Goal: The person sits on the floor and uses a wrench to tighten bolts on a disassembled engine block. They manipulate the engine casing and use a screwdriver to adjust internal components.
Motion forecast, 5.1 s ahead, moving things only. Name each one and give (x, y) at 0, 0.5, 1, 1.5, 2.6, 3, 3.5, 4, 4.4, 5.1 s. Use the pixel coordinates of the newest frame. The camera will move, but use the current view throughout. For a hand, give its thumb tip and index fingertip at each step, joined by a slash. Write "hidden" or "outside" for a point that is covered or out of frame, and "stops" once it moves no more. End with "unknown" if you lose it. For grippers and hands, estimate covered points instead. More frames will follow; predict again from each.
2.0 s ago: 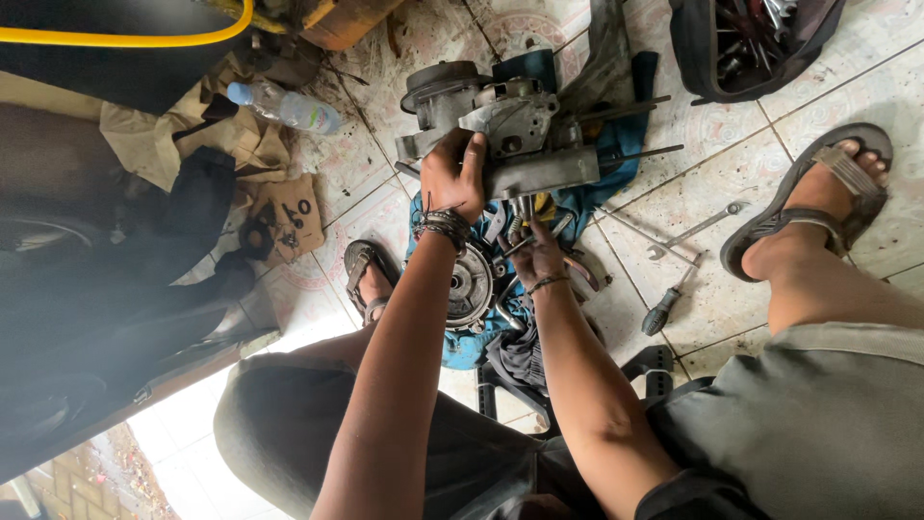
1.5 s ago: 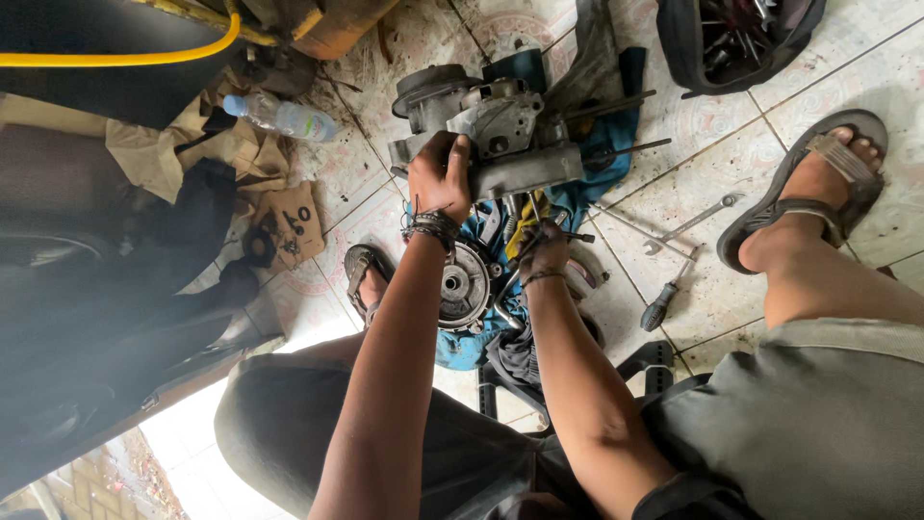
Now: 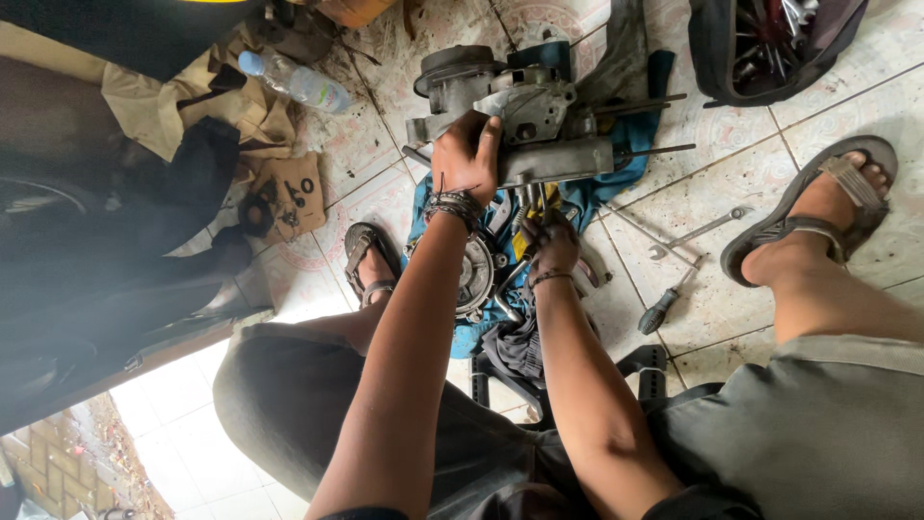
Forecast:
right hand: (557, 225)/(556, 213) (555, 214)/(527, 229) (551, 228)/(557, 218) (545, 223)/(556, 220) (525, 228)/(543, 223) (552, 217)/(528, 232) (533, 225)/(547, 223) (553, 221)/(529, 233) (547, 218)/(544, 225) (551, 218)/(526, 229)

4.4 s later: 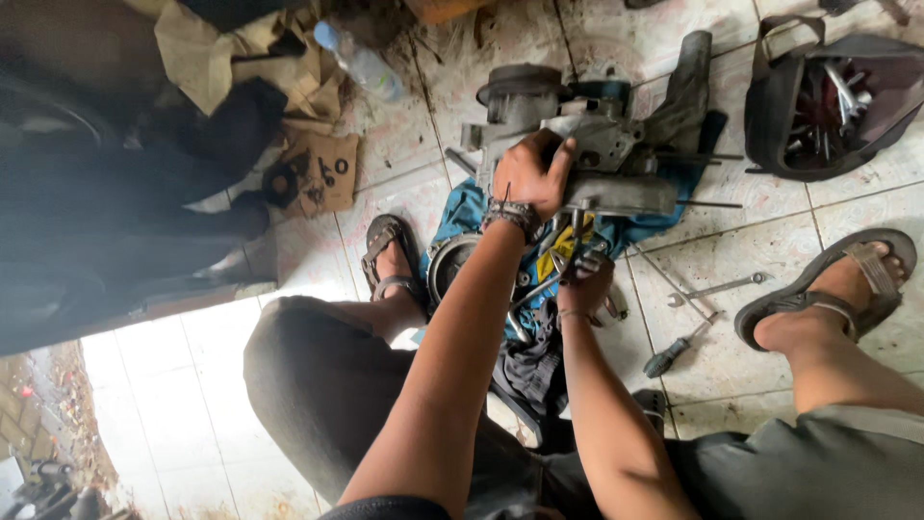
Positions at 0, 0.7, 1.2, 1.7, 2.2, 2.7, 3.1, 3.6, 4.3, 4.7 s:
right hand: (583, 243)/(577, 249) (586, 244)/(559, 250) (578, 246)/(579, 248) (594, 250)/(561, 254) (590, 251)/(577, 252) (577, 254)/(562, 261) (578, 251)/(584, 249) (585, 252)/(566, 250) (578, 258)/(585, 260) (576, 255)/(561, 252)

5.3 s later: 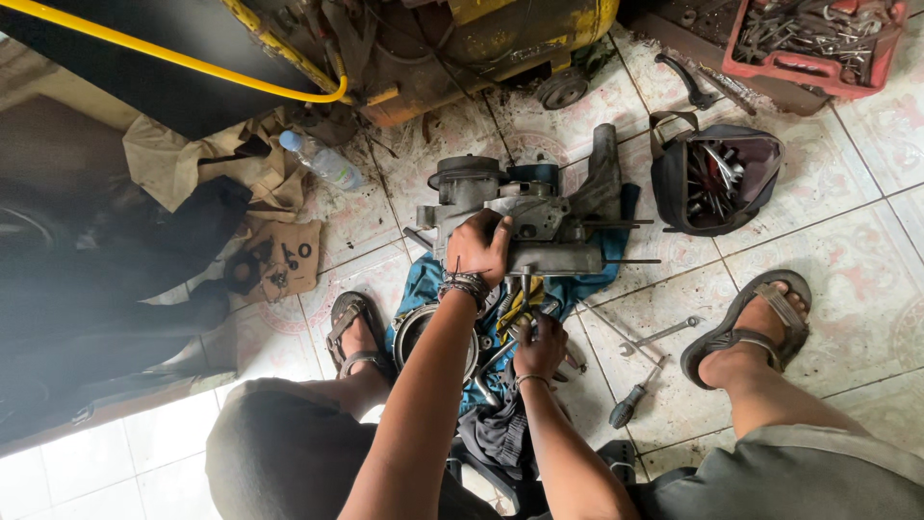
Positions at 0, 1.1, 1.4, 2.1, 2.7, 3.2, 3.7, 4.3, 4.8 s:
grey metal engine casing: (525, 218) (524, 219) (526, 219) (521, 221) (509, 223) stops
right hand: (526, 318)/(538, 311) (517, 305)/(525, 304) (529, 300)/(520, 296) (551, 291)/(532, 301) (546, 297)/(534, 301) (534, 316)/(544, 329) (527, 305)/(531, 319) (543, 304)/(526, 315) (542, 299)/(529, 310)

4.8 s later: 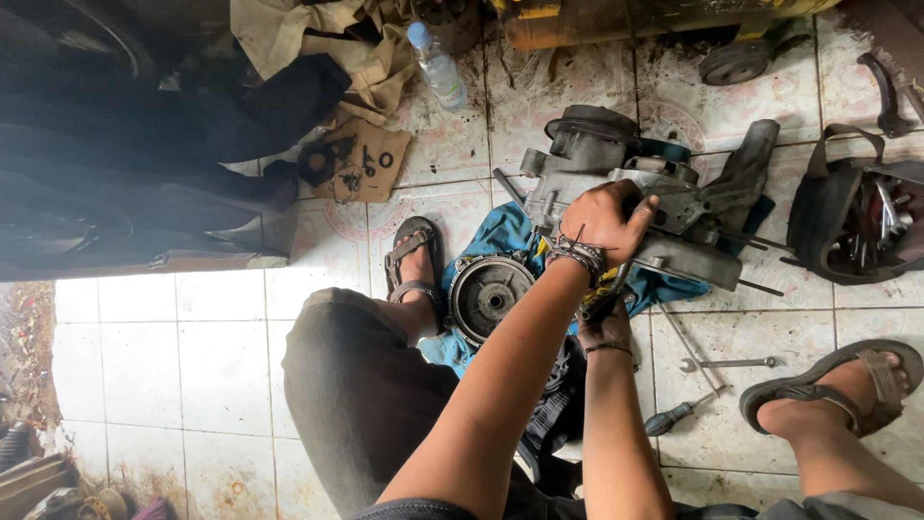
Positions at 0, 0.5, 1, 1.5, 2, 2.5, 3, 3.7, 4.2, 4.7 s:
right hand: (625, 288)/(608, 295) (584, 302)/(612, 296) (621, 302)/(606, 316) (603, 308)/(606, 302) (596, 294)/(620, 306) (604, 273)/(616, 294) (615, 265)/(615, 273) (626, 283)/(614, 292) stops

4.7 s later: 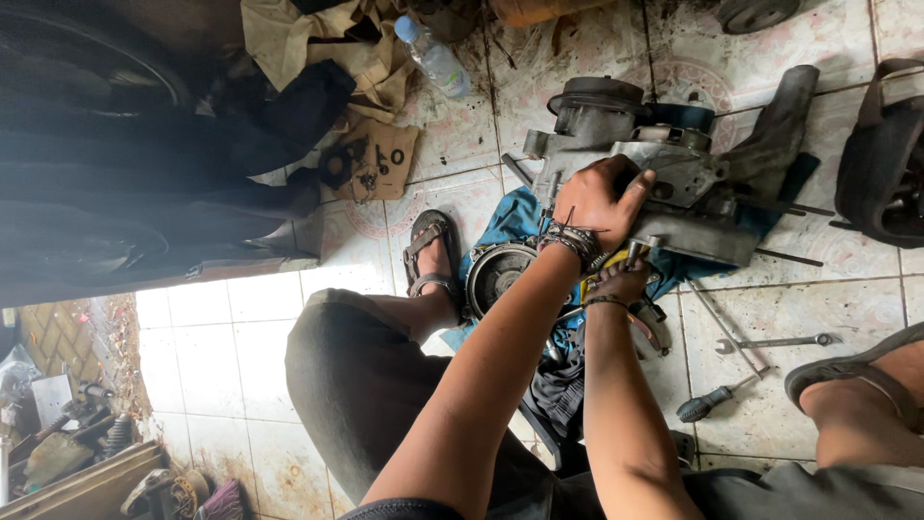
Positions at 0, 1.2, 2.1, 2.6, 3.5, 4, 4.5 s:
grey metal engine casing: (657, 173) (654, 190) (610, 201) (611, 195) (604, 193) (603, 193) (649, 181)
Y-shaped socket wrench: (630, 266) (628, 292) (616, 277) (617, 278) (608, 266) (614, 263) (631, 271)
left hand: (650, 187)/(637, 192) (647, 185)/(639, 188) (582, 231)/(588, 202) (578, 226)/(583, 212) (577, 231)/(582, 213) (579, 227)/(598, 201) (585, 243)/(588, 197)
right hand: (648, 261)/(632, 276) (636, 297)/(620, 310) (610, 262)/(617, 266) (612, 267)/(614, 272) (613, 243)/(609, 258) (608, 257)/(608, 268) (635, 274)/(621, 299)

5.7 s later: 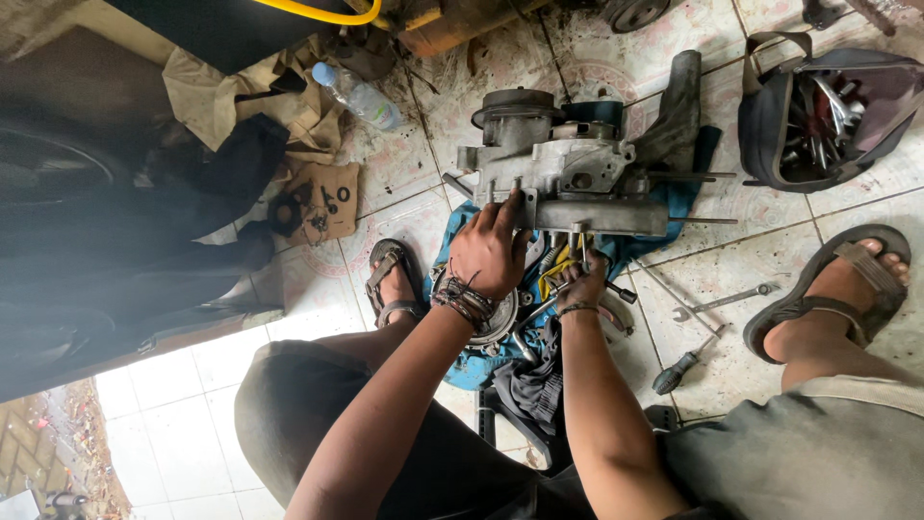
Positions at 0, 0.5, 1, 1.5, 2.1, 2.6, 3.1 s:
right hand: (595, 249)/(585, 261) (588, 251)/(572, 255) (589, 246)/(574, 250) (594, 247)/(583, 248) (571, 241)/(576, 239) (605, 245)/(581, 257) (596, 239)/(583, 252)

